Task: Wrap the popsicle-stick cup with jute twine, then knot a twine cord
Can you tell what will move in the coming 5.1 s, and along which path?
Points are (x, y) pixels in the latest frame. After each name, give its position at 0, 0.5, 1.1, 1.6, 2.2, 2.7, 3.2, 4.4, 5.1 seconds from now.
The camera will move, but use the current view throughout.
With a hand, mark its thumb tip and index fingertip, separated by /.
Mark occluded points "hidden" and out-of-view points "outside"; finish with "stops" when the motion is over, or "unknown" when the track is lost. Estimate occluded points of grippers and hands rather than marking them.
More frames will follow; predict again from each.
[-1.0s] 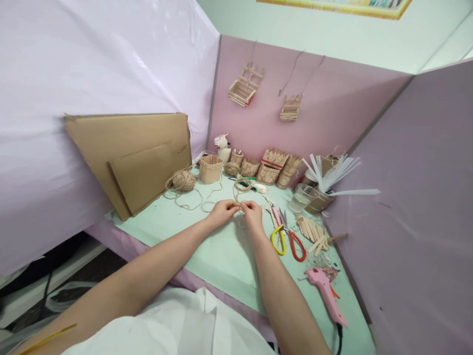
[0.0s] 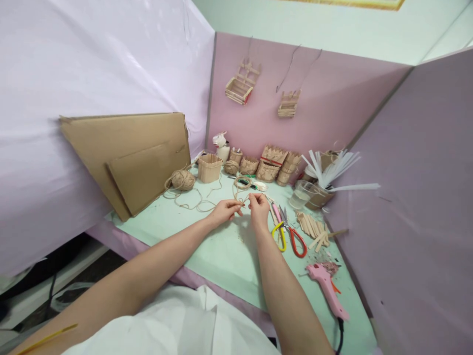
left hand: (243, 206)/(245, 206) (239, 205)/(243, 203) (242, 209)/(242, 211) (241, 206)/(241, 207) (236, 203)/(239, 203) (238, 203)/(240, 206) (239, 204)/(240, 207) (236, 200)/(236, 202) (237, 200)/(238, 201)
right hand: (251, 193)/(251, 198) (248, 193)/(241, 199) (245, 196)/(245, 200) (252, 199)/(253, 199) (240, 201)/(237, 202) (242, 199)/(241, 202) (241, 200)/(242, 201) (238, 201)/(241, 199) (240, 200)/(237, 200)

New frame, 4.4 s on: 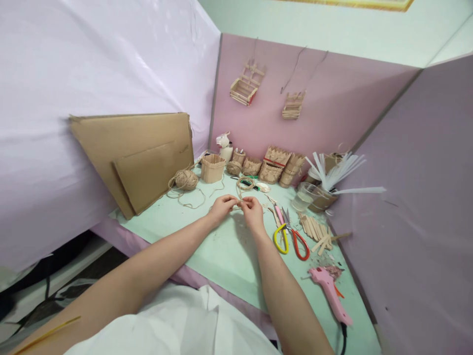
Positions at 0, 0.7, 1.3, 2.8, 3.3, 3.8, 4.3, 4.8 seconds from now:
left hand: (239, 201)/(239, 203) (240, 201)/(240, 201) (239, 202)/(238, 204) (246, 216)/(244, 221) (247, 208)/(249, 209) (244, 210)/(247, 207) (244, 208)/(244, 212) (246, 207)/(244, 213)
right hand: (241, 202)/(244, 200) (243, 201)/(240, 201) (241, 203)/(240, 205) (253, 200)/(252, 206) (257, 193)/(256, 198) (248, 195)/(243, 206) (245, 198)/(243, 202) (243, 200)/(243, 203)

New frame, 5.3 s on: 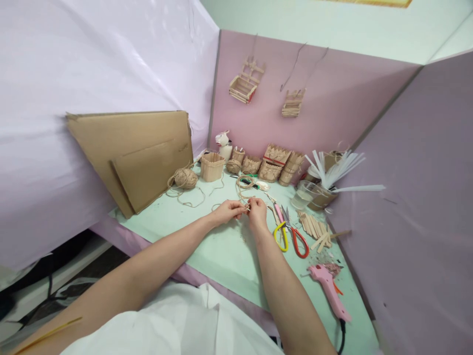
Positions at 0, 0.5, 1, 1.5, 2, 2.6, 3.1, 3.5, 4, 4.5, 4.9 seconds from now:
left hand: (249, 208)/(246, 213) (249, 212)/(248, 216) (237, 201)/(241, 202) (238, 202)/(242, 205) stops
right hand: (250, 196)/(250, 201) (258, 195)/(256, 201) (244, 200)/(241, 197) (244, 200)/(240, 201) stops

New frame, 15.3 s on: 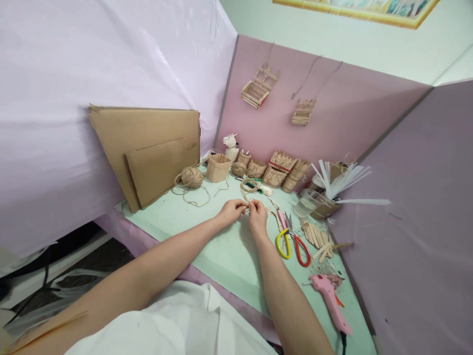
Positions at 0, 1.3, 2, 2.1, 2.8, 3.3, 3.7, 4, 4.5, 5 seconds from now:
right hand: (251, 204)/(249, 204) (246, 204)/(248, 202) (247, 203)/(246, 200) (247, 204)/(245, 202) (250, 204)/(248, 206) (248, 202)/(247, 205) (247, 202)/(245, 205) (247, 203)/(245, 206) (245, 205)/(242, 209) (244, 207)/(241, 212)

